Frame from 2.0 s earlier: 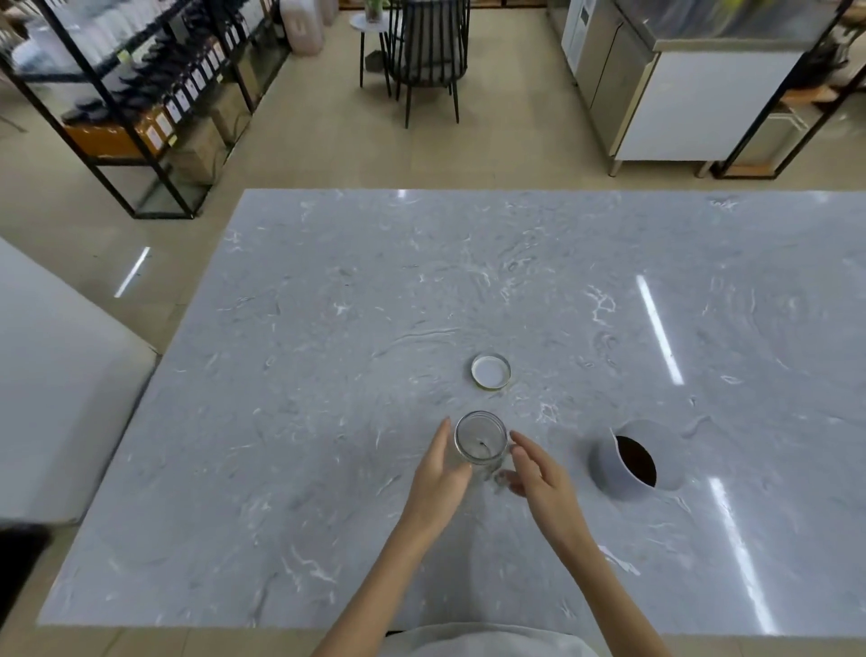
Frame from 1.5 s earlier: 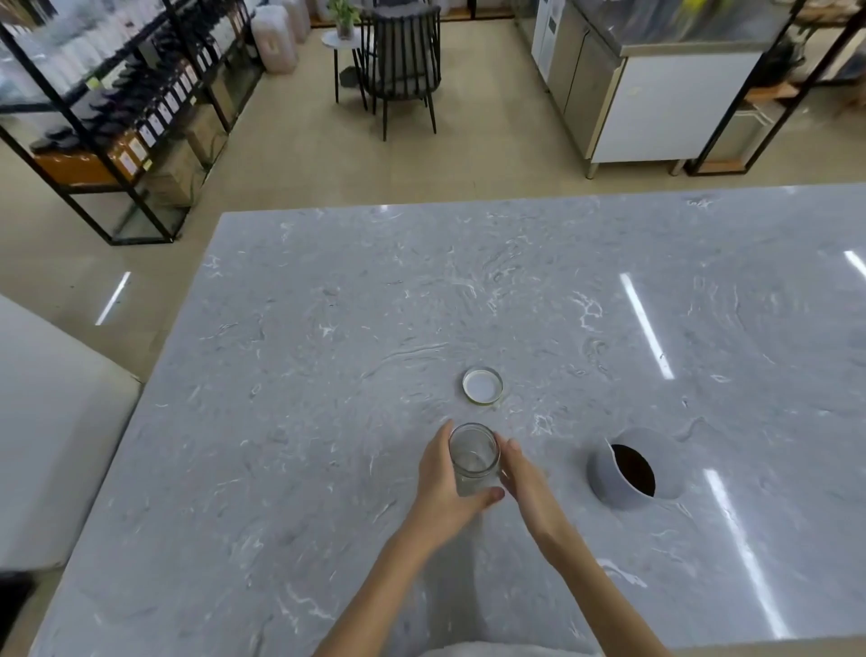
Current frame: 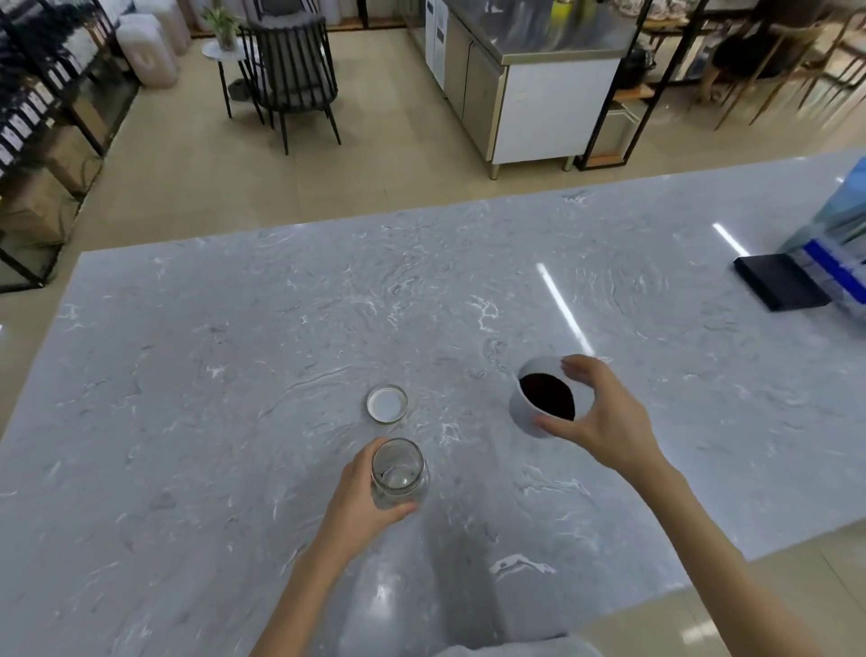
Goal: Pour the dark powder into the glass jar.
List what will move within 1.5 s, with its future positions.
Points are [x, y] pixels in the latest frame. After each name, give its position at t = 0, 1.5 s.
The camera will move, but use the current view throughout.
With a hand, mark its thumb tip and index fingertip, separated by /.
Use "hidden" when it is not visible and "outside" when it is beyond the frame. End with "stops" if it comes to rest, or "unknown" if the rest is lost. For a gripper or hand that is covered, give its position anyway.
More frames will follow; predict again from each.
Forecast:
glass jar with handle: [399, 473] [376, 268]
translucent plastic measuring cup: [548, 398] [510, 206]
left hand: [415, 509]/[389, 443] [410, 293]/[369, 216]
right hand: [534, 418]/[570, 360] [520, 233]/[474, 126]

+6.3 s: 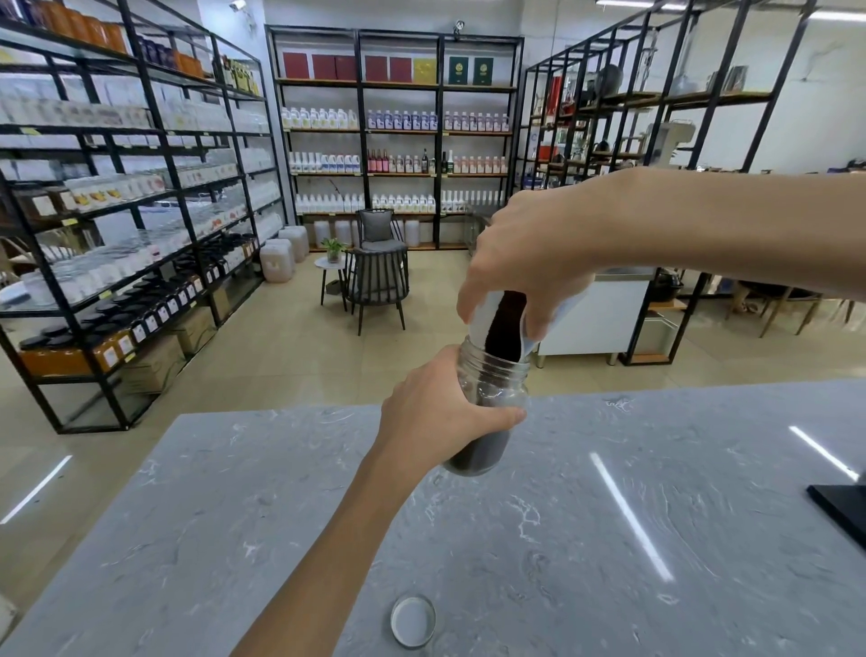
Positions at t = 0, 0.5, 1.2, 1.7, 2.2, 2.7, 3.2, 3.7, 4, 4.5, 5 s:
translucent plastic measuring cup: [521, 305] [527, 306] [520, 300] [510, 299] [510, 296] [508, 292] [512, 285] [510, 290] [505, 296] [498, 302] [492, 309]
right hand: [517, 374]/[439, 341] [529, 368]/[456, 338] [531, 337]/[496, 315] [521, 333]/[446, 315] [530, 328]/[450, 309] [529, 321]/[450, 302] [531, 315]/[451, 293] [534, 321]/[448, 303] [530, 327]/[442, 314] [525, 330]/[437, 315] [516, 324]/[439, 314]

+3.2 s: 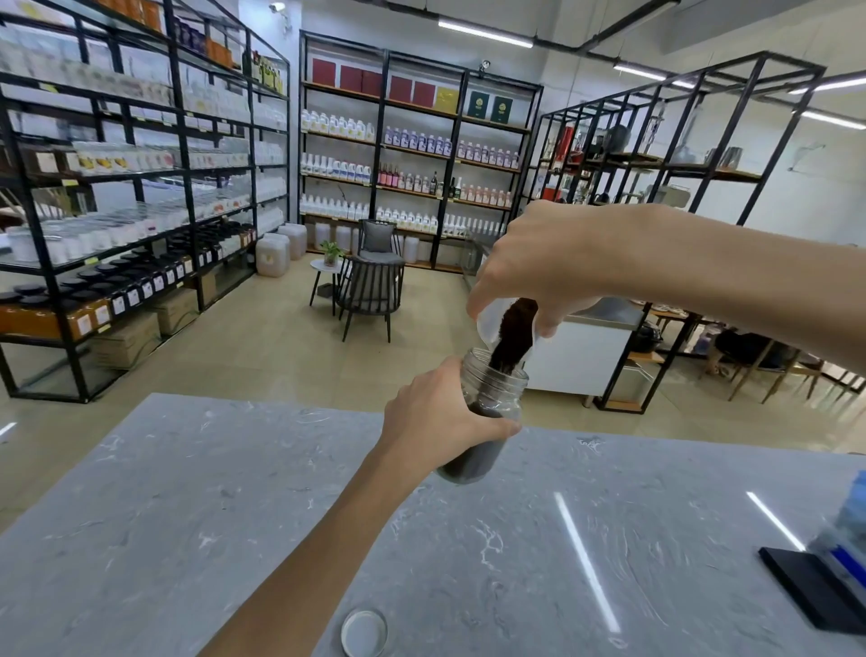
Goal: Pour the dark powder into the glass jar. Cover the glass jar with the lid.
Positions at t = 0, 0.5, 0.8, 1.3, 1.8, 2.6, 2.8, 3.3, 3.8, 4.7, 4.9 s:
glass jar with handle: [483, 420] [484, 421] [480, 418] [479, 420] [474, 422] [432, 445] [422, 477] outside outside outside outside
translucent plastic measuring cup: [518, 309] [516, 314] [510, 318] [504, 323] [496, 329] [532, 391] [537, 440] [518, 649] outside outside outside
left hand: [522, 422]/[478, 383] [525, 423]/[480, 383] [521, 418]/[477, 378] [516, 418]/[474, 378] [511, 419]/[466, 380] [475, 457]/[434, 397] [460, 492]/[422, 429] outside/[389, 621] outside outside/[300, 632] [355, 650]/[342, 598]
right hand: [531, 340]/[458, 309] [533, 346]/[454, 318] [528, 351]/[448, 327] [523, 353]/[442, 327] [515, 347]/[444, 326] [512, 381]/[493, 320] [546, 419]/[528, 372] outside/[514, 593] outside [472, 593]/[460, 576] [389, 576]/[389, 591]

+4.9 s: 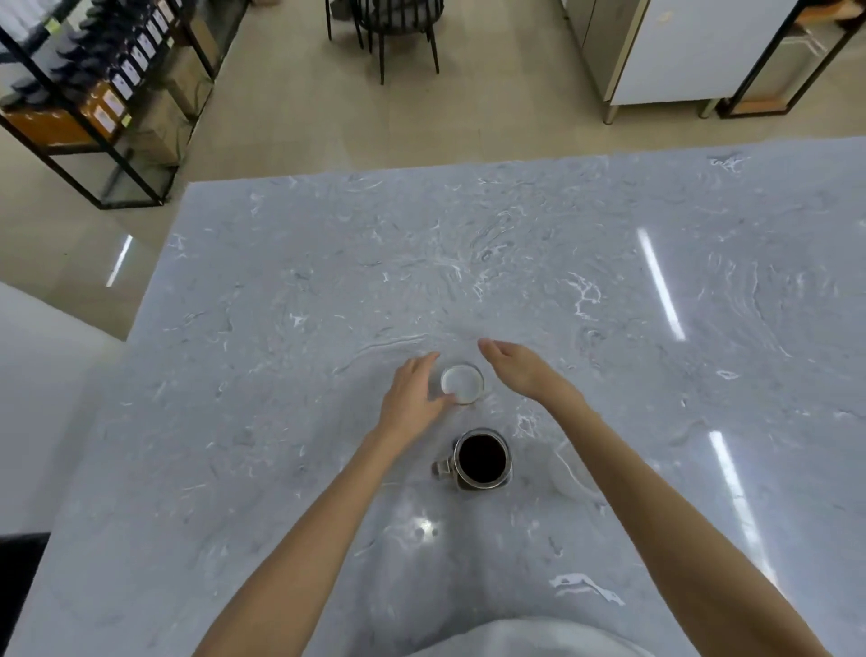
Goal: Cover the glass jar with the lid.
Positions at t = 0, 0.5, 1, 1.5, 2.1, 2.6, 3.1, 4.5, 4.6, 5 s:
glass jar with handle: [479, 461] [479, 461] [479, 461] [460, 467] [459, 464] [455, 467] [453, 473] [444, 463] [441, 462] [441, 470]
gold metal jar lid: [461, 383] [466, 381] [464, 383] [486, 463] [475, 454] [476, 457] [475, 460] [456, 446] [456, 443] [454, 457]
left hand: [456, 396]/[436, 357] [472, 408]/[461, 361] [476, 346]/[489, 371] [477, 502]/[454, 424] [491, 495]/[478, 434] [490, 486]/[480, 429] [491, 481]/[480, 428] [473, 464]/[468, 445] [469, 450]/[469, 440] [467, 487]/[447, 437]
right hand: [480, 341]/[481, 350] [469, 360]/[460, 368] [451, 403]/[460, 336] [484, 486]/[464, 423] [459, 479]/[475, 427] [462, 476]/[461, 429] [453, 472]/[496, 414] [437, 433]/[438, 433] [441, 428]/[443, 430] [435, 448]/[433, 442]

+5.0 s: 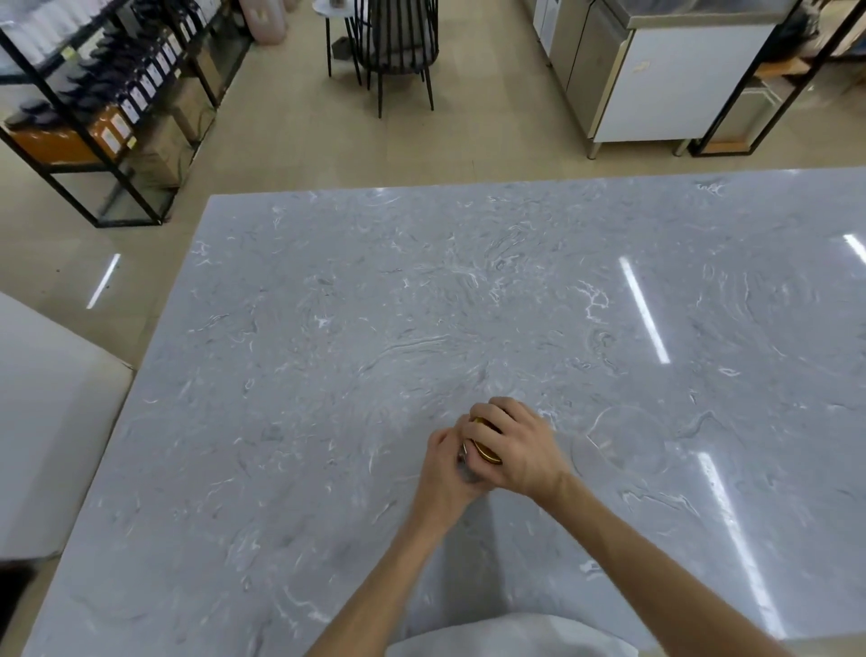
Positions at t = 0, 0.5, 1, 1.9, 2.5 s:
glass jar with handle: [474, 456] [473, 465] [478, 448] [503, 423] [479, 297]
gold metal jar lid: [490, 440] [486, 448] [487, 429] [494, 413] [470, 287]
translucent plastic measuring cup: [612, 446] [612, 446] [612, 446] [601, 413] [571, 294]
left hand: [498, 473]/[475, 428] [497, 485]/[482, 440] [512, 456]/[478, 418] [492, 451]/[491, 376] [462, 320]/[467, 263]
right hand: [470, 432]/[468, 428] [469, 442]/[469, 439] [515, 427]/[508, 410] [595, 441]/[615, 372] [564, 311]/[583, 259]

